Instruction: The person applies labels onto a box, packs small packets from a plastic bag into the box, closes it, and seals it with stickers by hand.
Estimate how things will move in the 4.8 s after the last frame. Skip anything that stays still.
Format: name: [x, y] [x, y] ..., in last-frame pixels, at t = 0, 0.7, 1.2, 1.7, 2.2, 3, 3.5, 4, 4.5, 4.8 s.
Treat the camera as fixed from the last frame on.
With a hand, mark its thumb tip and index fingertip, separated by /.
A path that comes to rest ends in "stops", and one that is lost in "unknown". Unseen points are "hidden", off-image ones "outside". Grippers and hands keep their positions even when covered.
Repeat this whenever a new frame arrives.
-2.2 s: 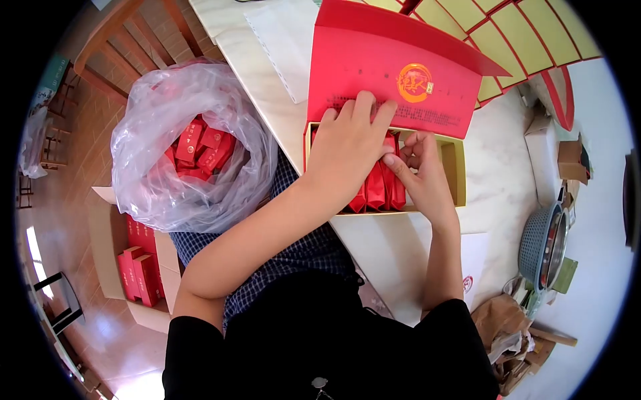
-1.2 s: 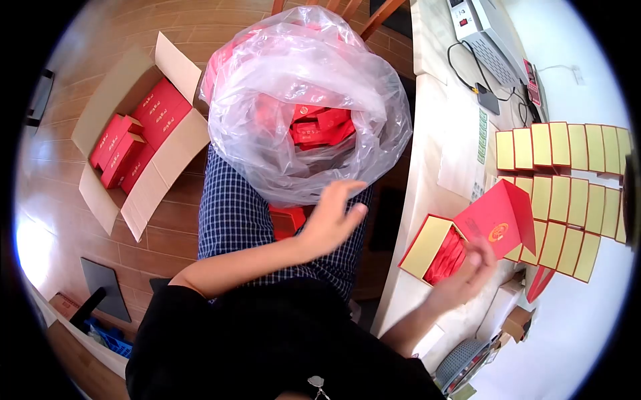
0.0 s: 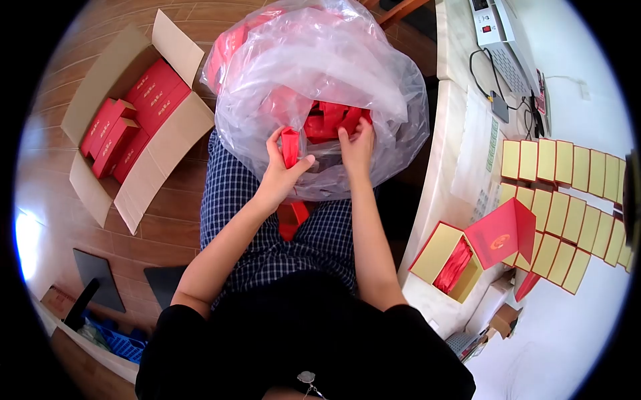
bunch of red foil packets: [290, 148] [321, 152] [298, 156] [283, 153] [299, 167] [275, 165] [278, 169] [299, 165] [301, 172] [291, 179]
left hand: [311, 158]/[284, 130] [329, 164]/[309, 117] [307, 146]/[288, 137] [287, 140]/[265, 129] [272, 137]/[308, 139] [255, 140]/[283, 143] [279, 151]/[289, 153] [324, 176]/[289, 133] [315, 191]/[290, 133] [313, 194]/[279, 144]
right hand: [340, 129]/[360, 119] [349, 158]/[352, 148] [314, 169]/[317, 153] [304, 179]/[308, 160] [281, 211]/[308, 153] [333, 144]/[348, 138] [354, 126]/[350, 120] [324, 169]/[327, 147] [315, 172]/[323, 159] [350, 142]/[354, 132]

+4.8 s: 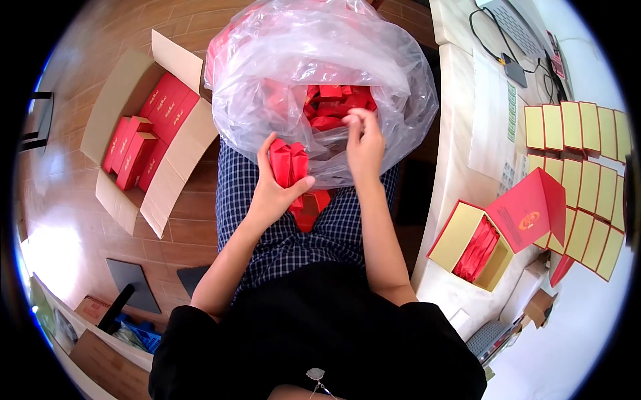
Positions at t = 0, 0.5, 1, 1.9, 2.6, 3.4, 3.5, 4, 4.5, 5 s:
bunch of red foil packets: [288, 168] [266, 160] [367, 165] [494, 266] [483, 261] [481, 255] [482, 250] [490, 258] stops
bunch of red foil packets: hidden hidden hidden hidden hidden hidden hidden hidden [337, 108] [310, 160]
left hand: [313, 181]/[273, 135] [276, 150]/[270, 135] [400, 176]/[369, 111] [513, 263]/[511, 237] [503, 259]/[509, 243] [464, 275]/[468, 228] [465, 283]/[466, 230] [339, 175]/[344, 165] [289, 158]/[293, 151] [319, 152]/[326, 135]
right hand: [349, 123]/[352, 112] [367, 118]/[366, 110] [419, 149]/[424, 128] [522, 262]/[512, 247] [506, 254]/[505, 248] [498, 251]/[498, 245] [496, 246]/[497, 240] [400, 200]/[403, 192] [345, 113]/[350, 107] [332, 156]/[317, 160]

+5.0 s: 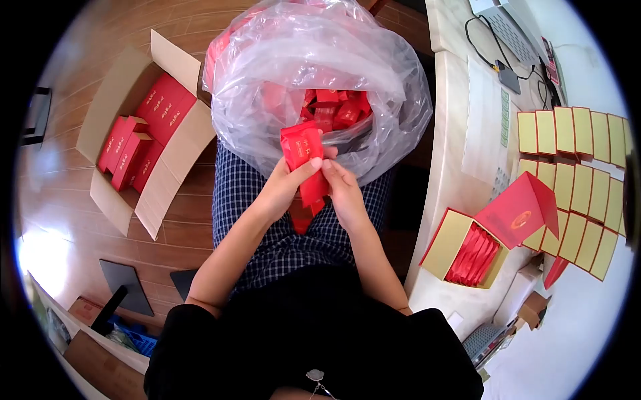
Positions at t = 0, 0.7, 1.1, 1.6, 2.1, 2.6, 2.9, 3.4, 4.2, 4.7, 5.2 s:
bunch of red foil packets: [306, 163] [309, 175] [310, 186] [297, 196] [291, 193] [263, 177] [262, 166] [305, 155] [260, 154] [248, 160] [250, 161]
left hand: [315, 155]/[322, 139] [316, 182]/[307, 138] [302, 156]/[319, 166] [286, 161]/[308, 183] [299, 181]/[306, 177] [278, 181]/[280, 149] [270, 155]/[277, 150] [312, 154]/[295, 123] [259, 132]/[241, 132] [243, 142]/[235, 133] [254, 149]/[240, 133]
right hand: [327, 159]/[312, 164] [319, 167]/[318, 155] [330, 175]/[334, 136] [316, 187]/[320, 161] [338, 145]/[326, 139] [312, 99]/[333, 79] [343, 118]/[343, 109] [317, 143]/[317, 136] [297, 182]/[303, 180] [282, 171]/[296, 178] [330, 101]/[329, 107]

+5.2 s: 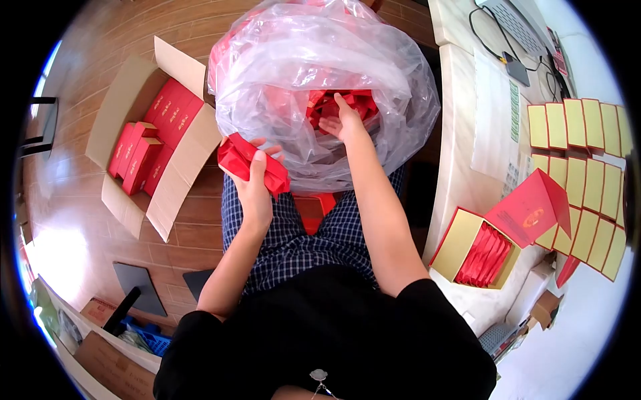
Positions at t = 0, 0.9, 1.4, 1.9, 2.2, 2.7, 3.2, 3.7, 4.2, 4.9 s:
bunch of red foil packets: [254, 164] [293, 165] [274, 164] [320, 169] [440, 254] [530, 290] [506, 277] [490, 269] [488, 262] [499, 268]
left hand: [258, 152]/[244, 136] [313, 165]/[278, 134] [288, 157]/[260, 137] [339, 170]/[309, 123] [458, 282]/[477, 214] [536, 301]/[550, 266] [521, 272]/[518, 250] [516, 257]/[523, 248] [513, 231]/[522, 224] [291, 187]/[296, 179]
right hand: [335, 99]/[335, 106] [313, 166]/[317, 152] [342, 102]/[366, 89] [349, 179]/[350, 148] [474, 276]/[492, 236] [547, 293]/[548, 275] [529, 273]/[526, 258] [515, 263]/[517, 262] [514, 257]/[509, 252] [325, 129]/[334, 118]

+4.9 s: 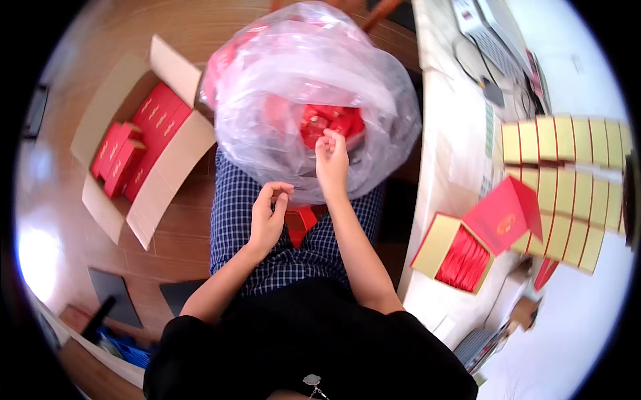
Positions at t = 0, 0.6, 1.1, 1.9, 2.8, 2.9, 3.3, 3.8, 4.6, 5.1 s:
bunch of red foil packets: hidden [320, 126] [282, 167] [263, 170] [367, 215] [394, 219] [523, 300] [512, 281] [500, 282] [491, 275]
left hand: [284, 195]/[289, 188] [272, 182]/[279, 177] [297, 160]/[288, 148] [283, 165]/[269, 146] [372, 193]/[351, 158] [384, 195]/[367, 155] [495, 305]/[509, 255] [482, 271]/[485, 271] [484, 267]/[487, 266] [497, 257]/[502, 256]
right hand: [317, 143]/[325, 133] [327, 127]/[326, 126] [309, 199]/[298, 182] [342, 137]/[330, 131] [383, 198]/[374, 188] [400, 211]/[395, 192] [512, 281]/[529, 278] [513, 268]/[524, 268] [498, 270]/[504, 267] [499, 252]/[500, 248]

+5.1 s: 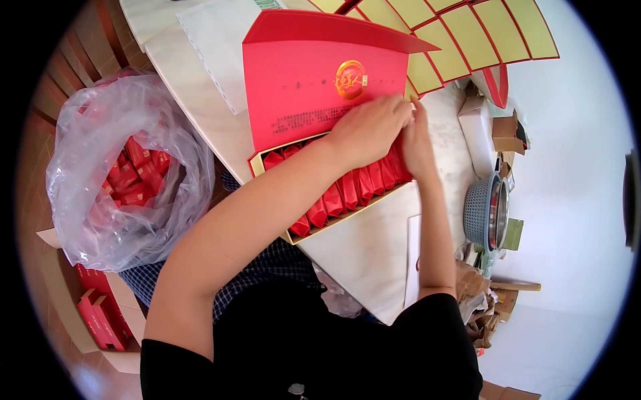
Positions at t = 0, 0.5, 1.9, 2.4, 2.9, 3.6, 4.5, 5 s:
red gift box with hinged lid: [335, 175] [336, 171] [340, 187] [340, 187] [340, 187] [335, 183] stops
translucent paper sheet with red logo: [415, 260] hidden [421, 266] [437, 258] [400, 240] [338, 191] hidden hidden
left hand: [391, 127]/[397, 120] [372, 184]/[377, 142] unknown
right hand: [398, 114]/[399, 107] [399, 109]/[397, 112] [419, 237]/[435, 232] [456, 228]/[457, 228] [385, 163]/[385, 159] [318, 138]/[315, 130] [477, 165]/[461, 149] [409, 74]/[424, 71]

